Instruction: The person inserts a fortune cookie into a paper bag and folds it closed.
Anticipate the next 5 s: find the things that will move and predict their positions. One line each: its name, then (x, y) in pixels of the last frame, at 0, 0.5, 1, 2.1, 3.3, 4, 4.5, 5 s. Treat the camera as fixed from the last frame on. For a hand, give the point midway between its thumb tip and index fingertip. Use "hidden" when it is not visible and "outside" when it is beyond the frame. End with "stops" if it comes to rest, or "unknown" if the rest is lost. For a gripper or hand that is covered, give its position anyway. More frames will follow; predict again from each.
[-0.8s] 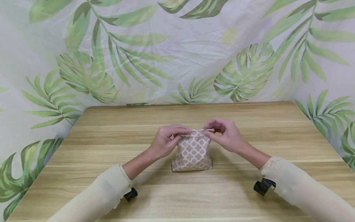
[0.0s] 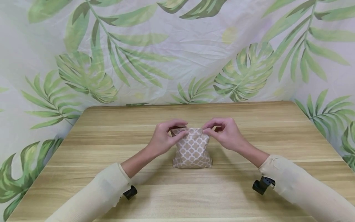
left hand: (182, 129) (187, 130) (194, 130) (190, 130) (177, 130) (175, 130) (182, 130) (195, 129)

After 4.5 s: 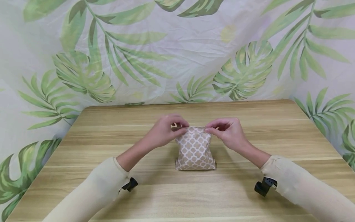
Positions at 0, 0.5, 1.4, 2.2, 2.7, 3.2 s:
left hand: (181, 129) (194, 129) (189, 132) (175, 133) (174, 135) unknown

